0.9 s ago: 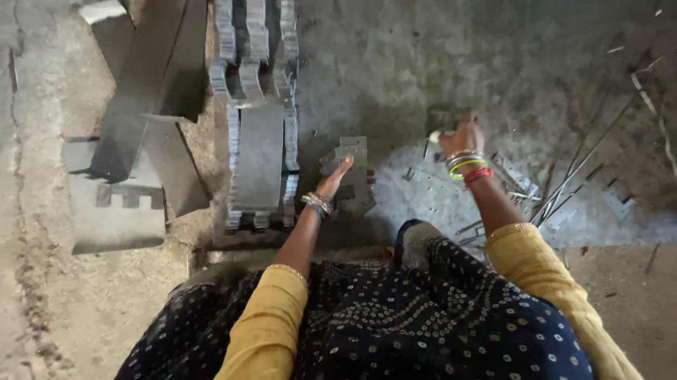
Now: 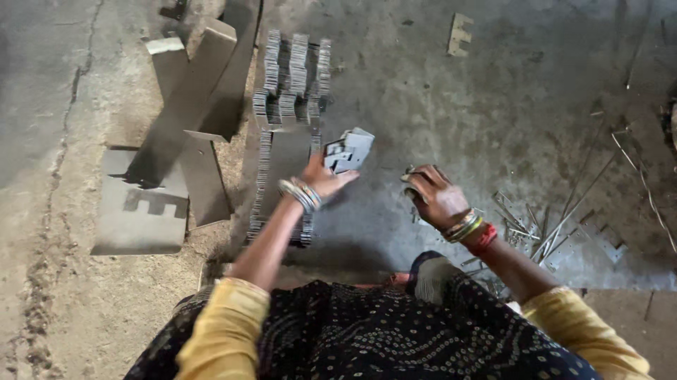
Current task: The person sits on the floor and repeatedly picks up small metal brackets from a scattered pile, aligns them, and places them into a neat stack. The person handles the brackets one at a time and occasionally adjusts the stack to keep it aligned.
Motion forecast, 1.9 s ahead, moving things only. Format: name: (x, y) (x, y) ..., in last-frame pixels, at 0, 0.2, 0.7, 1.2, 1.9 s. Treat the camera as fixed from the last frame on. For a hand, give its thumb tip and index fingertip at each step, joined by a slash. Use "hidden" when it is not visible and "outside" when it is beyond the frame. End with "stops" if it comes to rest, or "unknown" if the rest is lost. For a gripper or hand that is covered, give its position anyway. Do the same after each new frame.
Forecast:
bunch of E-shaped metal brackets: (349, 150) (319, 156) (296, 133) (293, 129) (305, 116)
left hand: (349, 175)/(347, 166) (302, 166)/(312, 153) (289, 159)/(295, 120) (280, 142)/(228, 99) (271, 91)/(281, 91)
right hand: (409, 193)/(404, 176) (400, 186)/(394, 160) (315, 159)/(319, 117) (316, 149)/(335, 115) (303, 134)/(310, 104)

